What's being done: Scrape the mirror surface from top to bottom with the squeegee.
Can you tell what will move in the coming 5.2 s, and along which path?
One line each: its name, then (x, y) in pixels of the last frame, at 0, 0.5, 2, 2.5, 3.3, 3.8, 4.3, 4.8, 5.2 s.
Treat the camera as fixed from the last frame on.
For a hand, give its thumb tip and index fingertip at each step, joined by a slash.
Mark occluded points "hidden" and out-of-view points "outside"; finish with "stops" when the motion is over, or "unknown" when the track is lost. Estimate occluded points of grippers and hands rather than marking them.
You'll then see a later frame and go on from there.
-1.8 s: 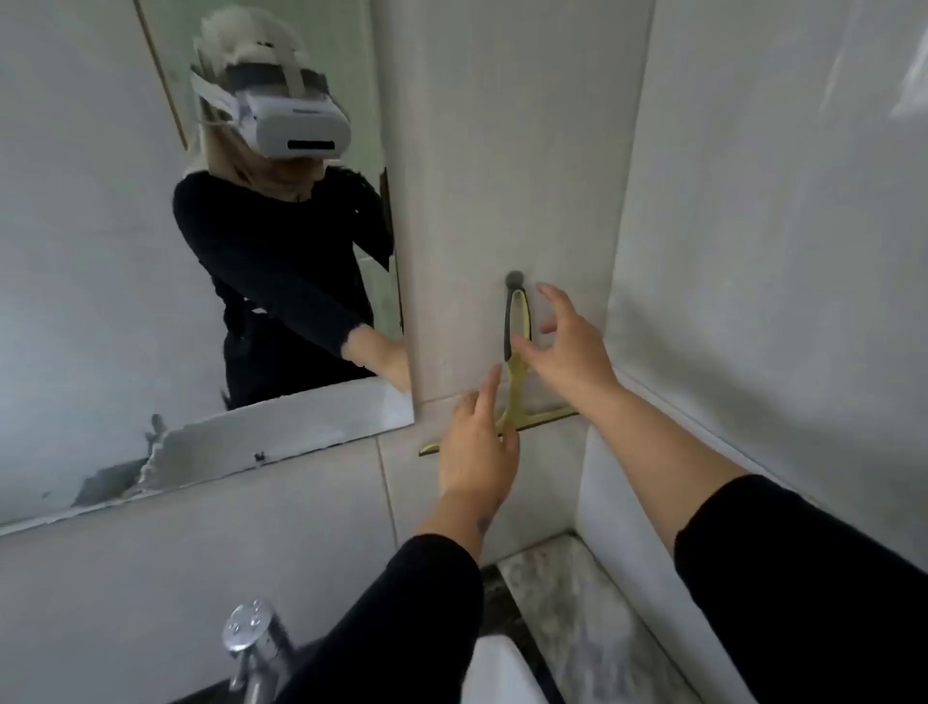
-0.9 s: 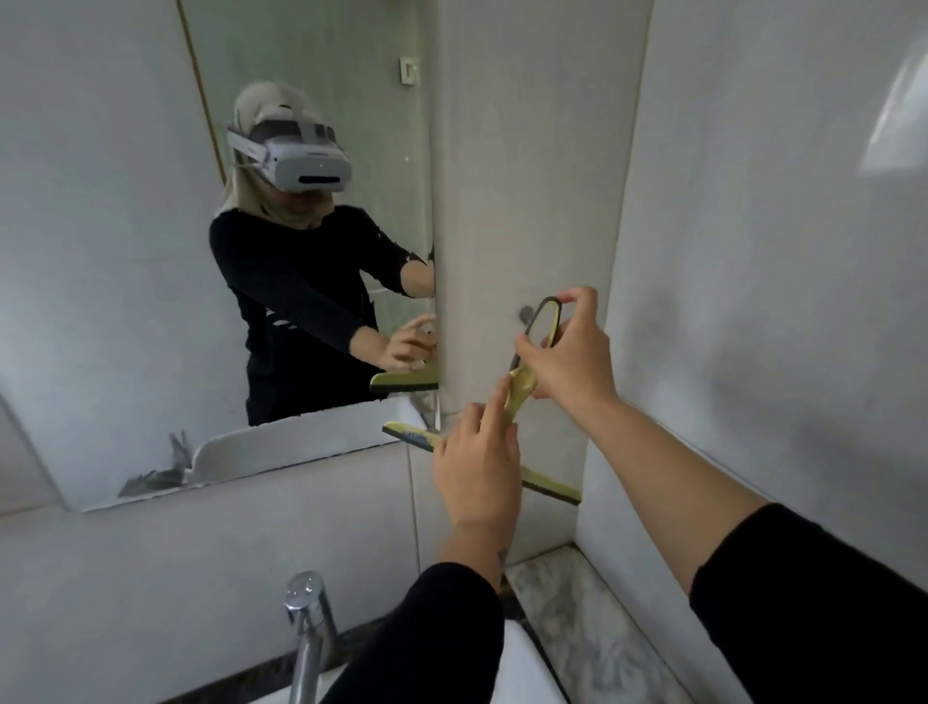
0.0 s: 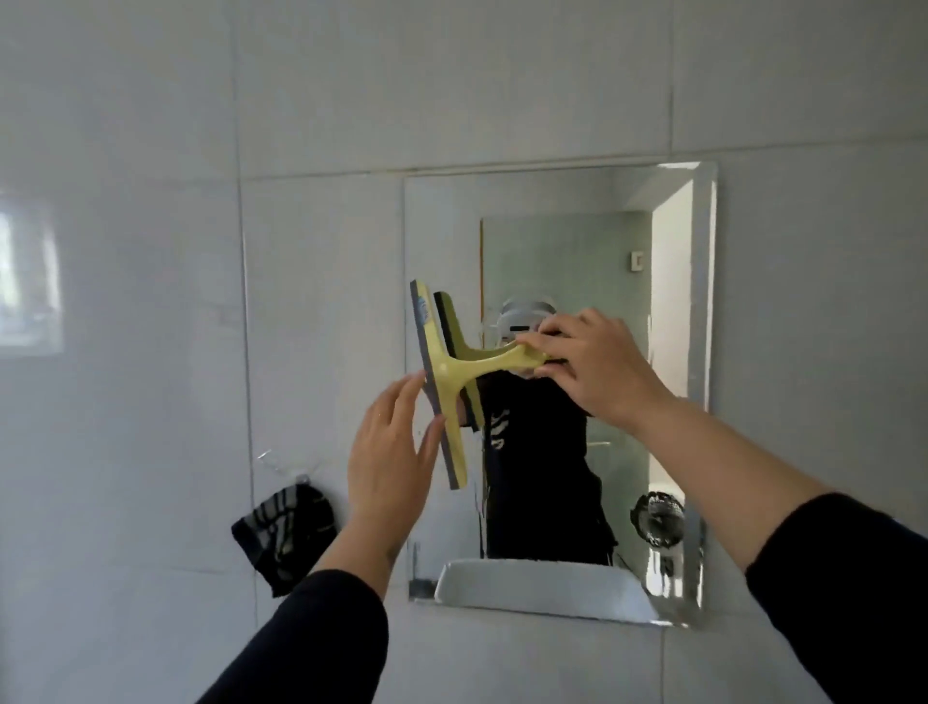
yellow squeegee: (476, 366) (445, 246) (662, 251) (576, 276) (459, 297) (571, 297) (661, 330) (595, 377) (512, 376)
left hand: (439, 415)/(420, 370) (472, 438)/(414, 393) (497, 443)/(427, 396) (485, 445)/(427, 396) (481, 449)/(430, 395) (484, 444)/(426, 398) (482, 449)/(428, 399) (461, 457)/(429, 396) (452, 455)/(428, 399)
right hand: (537, 368)/(519, 335) (494, 243)/(466, 222) (656, 292)/(674, 254) (548, 309)/(577, 284) (498, 319)/(477, 283) (614, 322)/(593, 284) (660, 375)/(675, 336) (560, 413)/(593, 392) (490, 419)/(517, 387)

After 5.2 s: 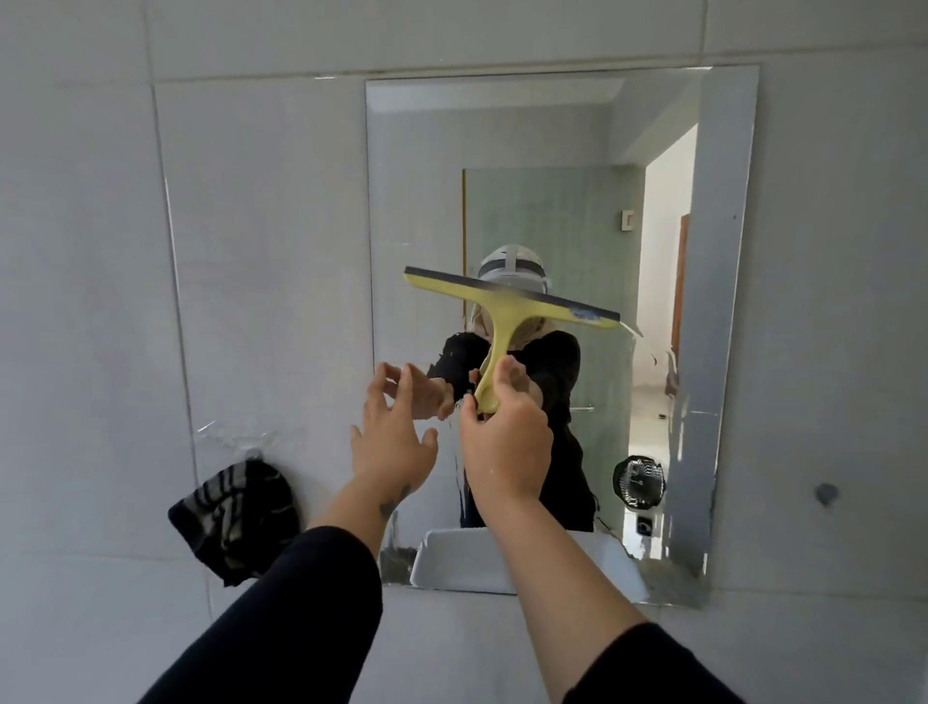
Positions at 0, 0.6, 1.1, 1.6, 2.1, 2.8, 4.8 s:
yellow squeegee: (502, 332) (488, 365) (580, 360) (658, 385) (630, 431) (467, 444) (547, 549)
left hand: (429, 427)/(401, 362) (401, 336)/(394, 286) (408, 363)/(414, 285) (414, 365)/(413, 292) (409, 366)/(411, 291) (429, 346)/(417, 284) (428, 365)/(412, 287)
right hand: (475, 386)/(508, 346) (527, 411)/(508, 361) (625, 405)/(611, 366) (661, 441)/(675, 395) (593, 466)/(627, 445) (464, 496)/(483, 446) (517, 592)/(548, 560)

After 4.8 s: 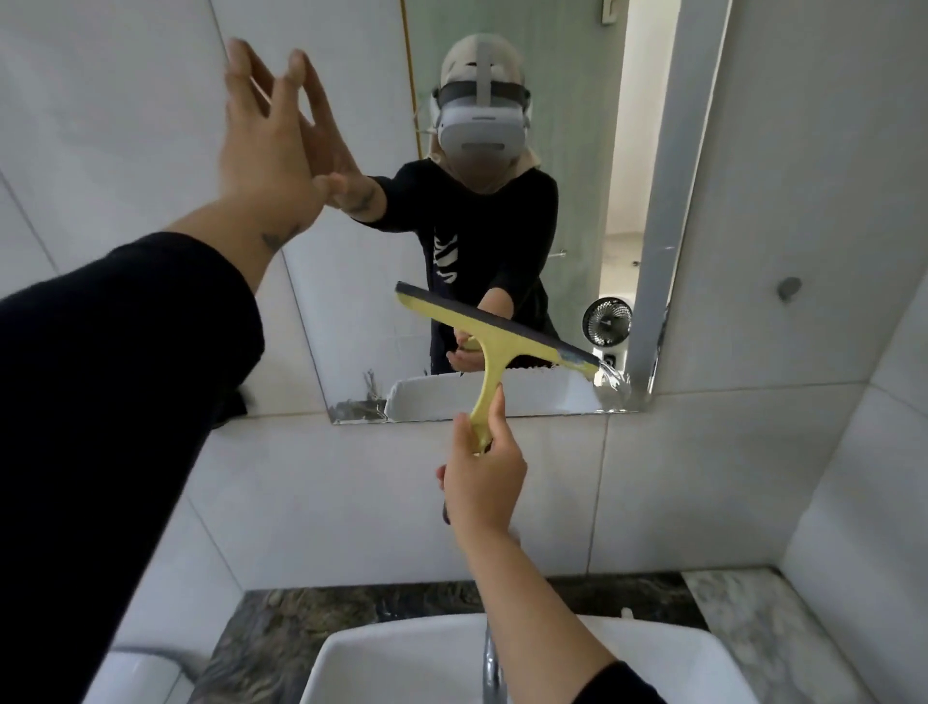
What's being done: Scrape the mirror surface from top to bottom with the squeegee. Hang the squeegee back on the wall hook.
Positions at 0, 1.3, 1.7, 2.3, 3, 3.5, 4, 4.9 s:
yellow squeegee: (493, 370) (527, 374) (601, 374) (633, 415) (667, 500) (677, 463) (661, 396) (774, 411)
left hand: (336, 172)/(287, 48) (454, 267)/(452, 189) (465, 290)/(457, 200) (470, 291)/(460, 201) (470, 288)/(461, 200) (620, 331)/(592, 267) (547, 314)/(520, 276) (670, 463)/(622, 415)
right hand: (462, 412)/(495, 381) (596, 426)/(553, 370) (642, 408)/(622, 358) (640, 465)/(647, 415) (684, 541)/(680, 489) (736, 476)/(678, 430) (709, 378)/(746, 271) (771, 332)/(814, 278)

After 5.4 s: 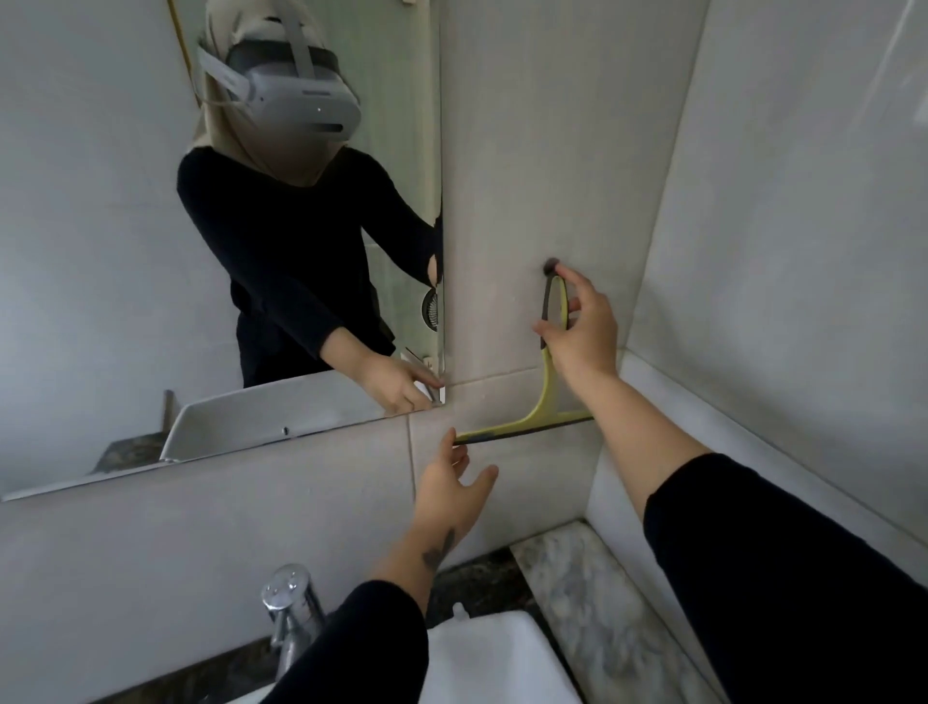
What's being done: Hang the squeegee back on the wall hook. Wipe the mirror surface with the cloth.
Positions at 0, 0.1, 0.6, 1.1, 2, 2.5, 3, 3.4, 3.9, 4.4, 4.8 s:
left hand: (496, 466)/(448, 428) (495, 465)/(446, 426) (358, 493)/(353, 461) outside outside unknown
right hand: (534, 322)/(557, 265) (533, 322)/(558, 263) (425, 431)/(426, 391) outside outside unknown

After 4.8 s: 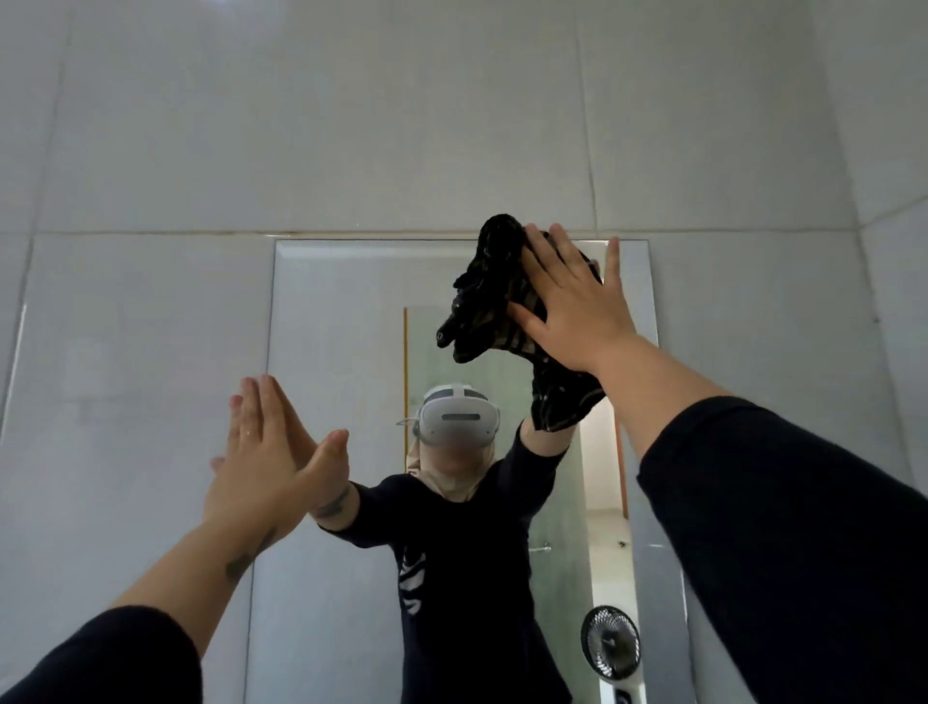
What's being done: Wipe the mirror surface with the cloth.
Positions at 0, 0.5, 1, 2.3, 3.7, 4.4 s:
black striped cloth: (510, 293) (593, 320) (415, 350) (334, 382) (384, 434) (415, 560)
left hand: (345, 430)/(258, 374) (354, 430)/(263, 376) (305, 398)/(253, 362) (283, 432)/(249, 384) (249, 435)/(261, 429) outside/(237, 576)
right hand: (508, 299)/(520, 236) (587, 323)/(605, 262) (406, 360)/(402, 293) (328, 389)/(308, 341) (382, 437)/(362, 387) (414, 566)/(381, 519)

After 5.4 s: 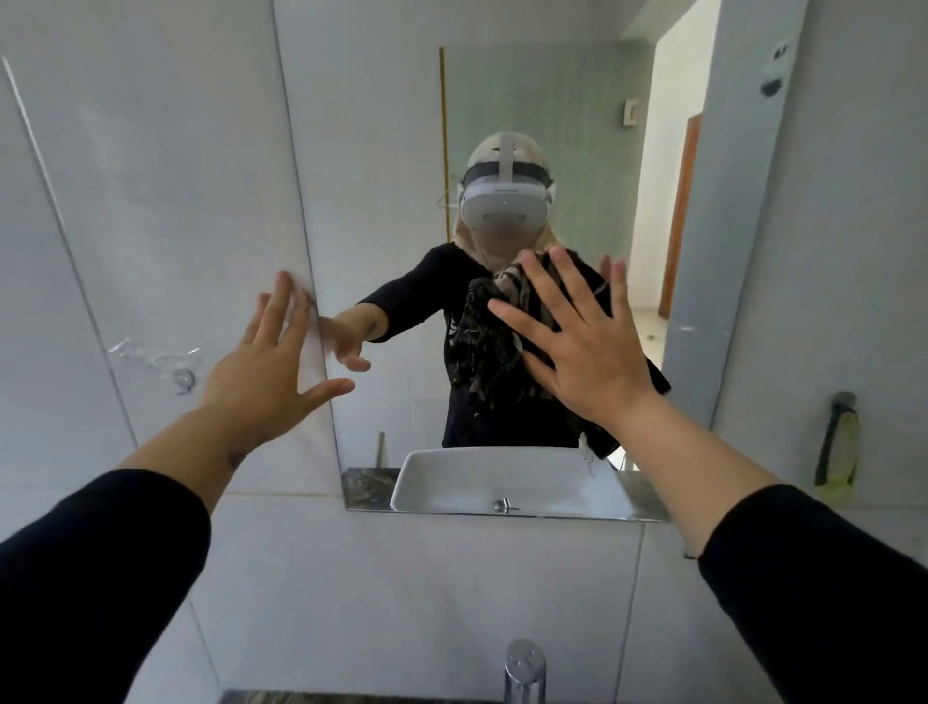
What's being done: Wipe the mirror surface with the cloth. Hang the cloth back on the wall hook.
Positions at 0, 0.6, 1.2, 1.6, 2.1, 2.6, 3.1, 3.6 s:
black striped cloth: (525, 334) (376, 398) (571, 405) (621, 467) (440, 441) (331, 473) (172, 452) (211, 436)
left hand: (354, 381)/(300, 285) (318, 334)/(300, 281) (353, 378)/(302, 282) (348, 381)/(301, 284) (345, 374)/(298, 287) (278, 467)/(284, 448) (83, 396)/(116, 375) (114, 432)/(136, 377)
right hand: (518, 334)/(496, 289) (362, 408)/(330, 369) (557, 400)/(531, 364) (607, 463)/(592, 423) (427, 432)/(403, 397) (311, 465)/(283, 424) (186, 399)/(167, 359) (212, 409)/(179, 358)

